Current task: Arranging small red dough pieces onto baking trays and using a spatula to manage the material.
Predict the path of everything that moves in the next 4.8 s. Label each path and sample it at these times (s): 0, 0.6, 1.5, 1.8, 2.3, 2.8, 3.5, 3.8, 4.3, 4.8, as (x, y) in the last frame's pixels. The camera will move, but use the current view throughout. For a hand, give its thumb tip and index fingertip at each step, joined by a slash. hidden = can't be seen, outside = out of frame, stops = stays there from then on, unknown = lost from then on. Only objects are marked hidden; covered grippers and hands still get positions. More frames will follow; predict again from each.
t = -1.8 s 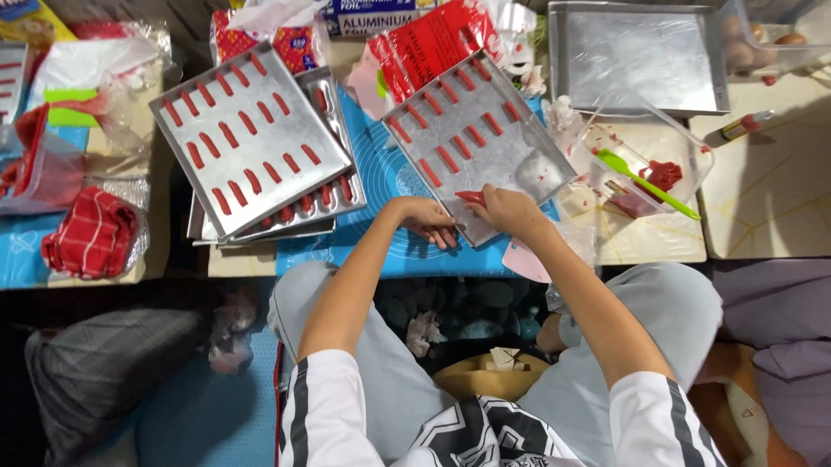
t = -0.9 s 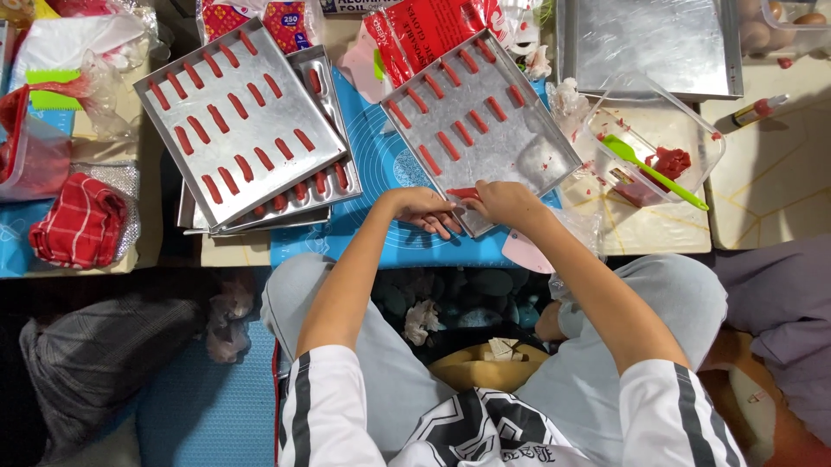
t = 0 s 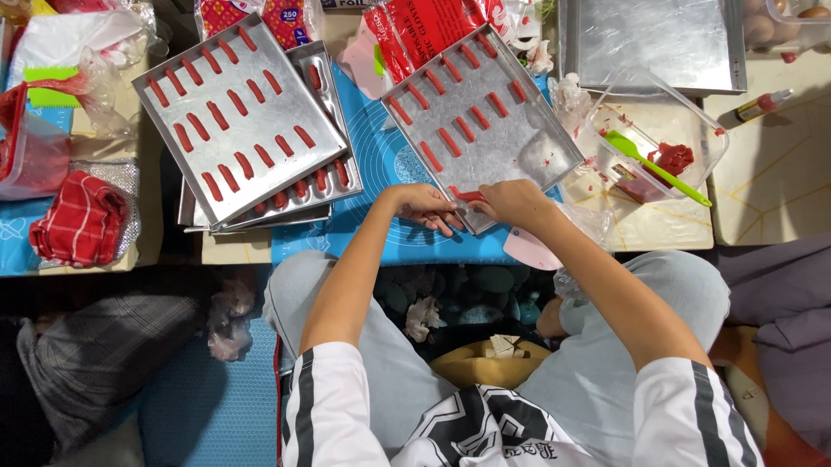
clear piping bag of red dough: (478, 197) (482, 203) (488, 214) (490, 216) (502, 180) (487, 181) (484, 183) (487, 186) (491, 193) (495, 201)
right hand: (475, 201)/(491, 198) (476, 209)/(495, 206) (483, 220)/(498, 216) (487, 222)/(501, 216) (488, 184)/(510, 184) (478, 185)/(502, 186) (475, 186)/(499, 187) (479, 189)/(501, 189) (484, 197)/(505, 197) (488, 206)/(508, 205)

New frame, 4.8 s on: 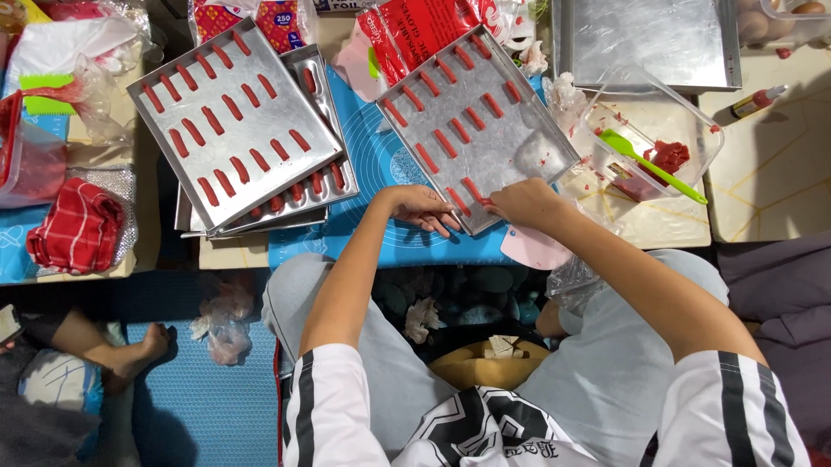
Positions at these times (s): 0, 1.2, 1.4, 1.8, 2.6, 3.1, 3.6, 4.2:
clear piping bag of red dough: (493, 201) (565, 173) (562, 166) (561, 161) (543, 179) (535, 185) (533, 186) (504, 172)
right hand: (487, 206)/(506, 205) (547, 146)/(552, 142) (556, 134)/(548, 135) (548, 134)/(535, 135) (537, 141)/(530, 171) (523, 158)/(522, 164) (516, 161)/(519, 167) (496, 175)/(518, 175)

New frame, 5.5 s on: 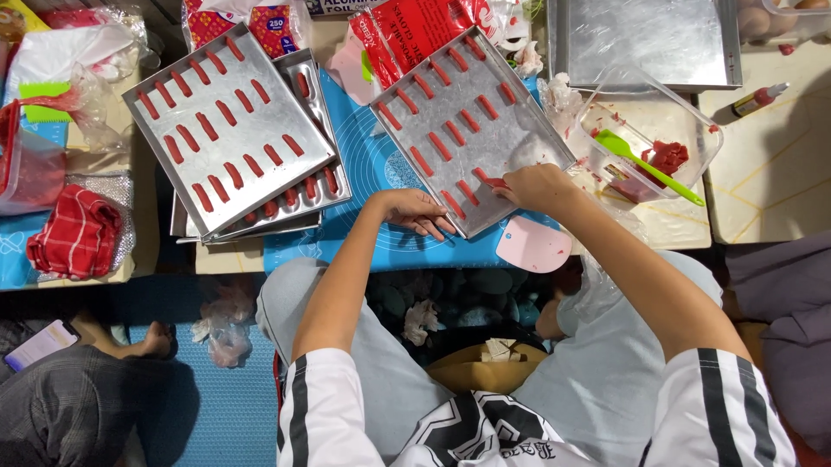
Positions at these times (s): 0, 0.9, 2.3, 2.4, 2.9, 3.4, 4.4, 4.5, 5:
clear piping bag of red dough: (504, 183) (509, 196) (514, 165) (513, 164) (511, 166) (514, 170) (524, 183) (524, 184) (549, 174)
right hand: (497, 186)/(518, 190) (503, 201)/(524, 200) (507, 167)/(529, 169) (507, 166)/(529, 168) (502, 167)/(525, 172) (507, 170)/(530, 179) (518, 182)/(537, 193) (519, 183)/(537, 195) (541, 177)/(548, 181)

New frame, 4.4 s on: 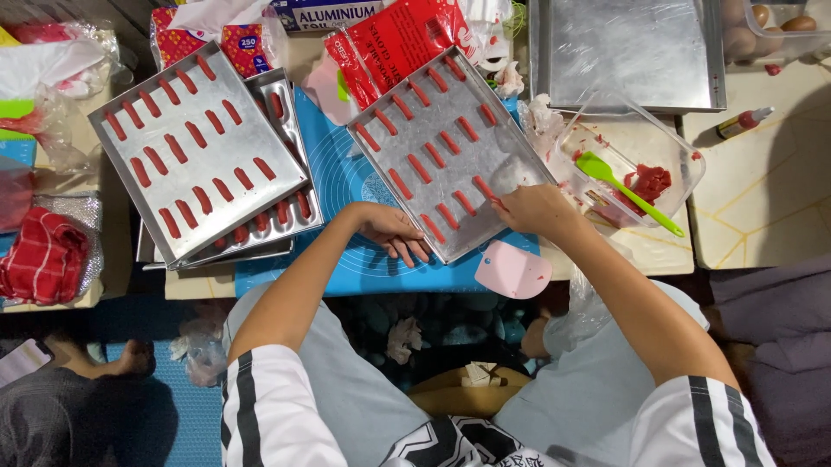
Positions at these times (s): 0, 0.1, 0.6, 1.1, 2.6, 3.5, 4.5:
clear piping bag of red dough: (504, 204) (504, 204) (527, 197) (543, 199) (516, 173) (509, 173) (517, 189)
right hand: (497, 203)/(518, 214) (499, 204)/(518, 215) (519, 199)/(527, 203) (532, 186)/(534, 194) (523, 186)/(529, 177) (503, 171)/(520, 183) (512, 184)/(528, 200)

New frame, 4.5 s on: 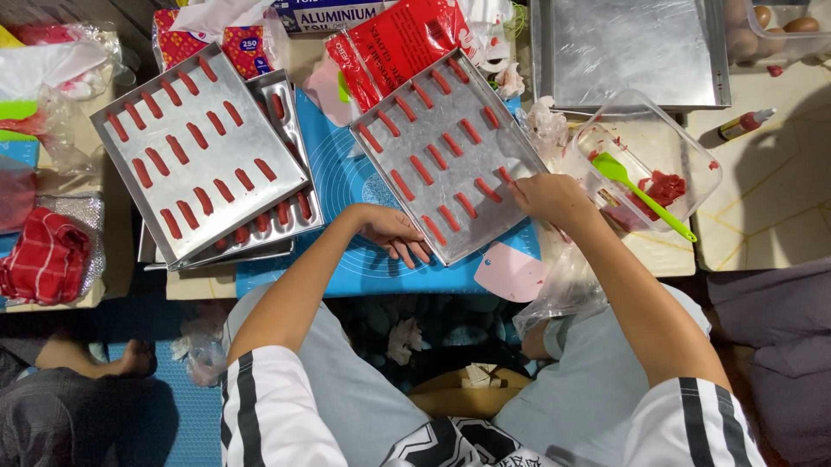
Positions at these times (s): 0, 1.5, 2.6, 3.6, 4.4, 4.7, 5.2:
clear piping bag of red dough: (519, 189) (524, 195) (561, 220) (561, 193) (553, 198) stops
right hand: (514, 185)/(530, 200) (520, 191)/(534, 205) (573, 208)/(556, 193) (541, 177)/(535, 168) (543, 164)/(540, 196) (522, 179)/(529, 201) (539, 166)/(534, 196)

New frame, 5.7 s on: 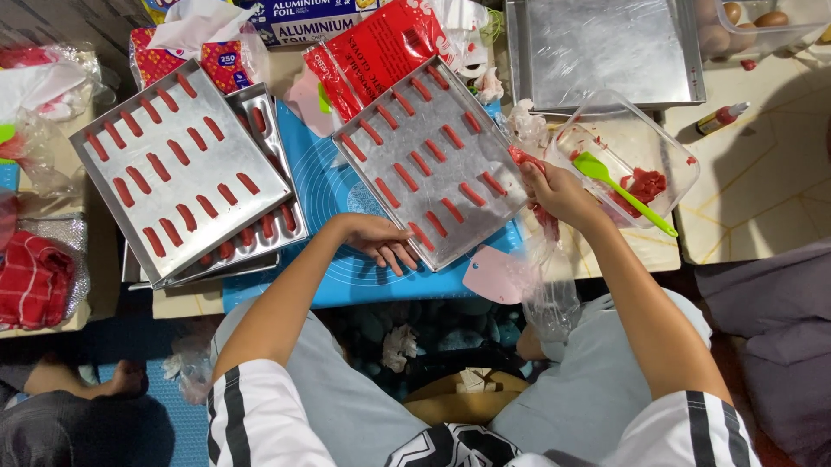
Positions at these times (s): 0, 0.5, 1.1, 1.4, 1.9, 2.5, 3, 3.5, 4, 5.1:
clear piping bag of red dough: (539, 192) (523, 172) (519, 174) (516, 173) (512, 177) (513, 180) (517, 186) (522, 194) (537, 220) (569, 139)
left hand: (412, 234)/(414, 257) (408, 232)/(410, 257) (409, 234)/(410, 259) (408, 236)/(410, 260) (408, 235)/(410, 260) (408, 235)/(410, 260) (405, 231)/(411, 255) (405, 231)/(411, 255) (405, 231)/(410, 254) (387, 227)/(370, 262)
right hand: (523, 164)/(526, 191) (518, 171)/(529, 180) (519, 182)/(533, 180) (533, 192)/(531, 180) (520, 187)/(527, 181) (511, 180)/(525, 187) (517, 186)/(526, 192) (518, 193)/(529, 198) (522, 200)/(527, 200) (635, 152)/(645, 135)

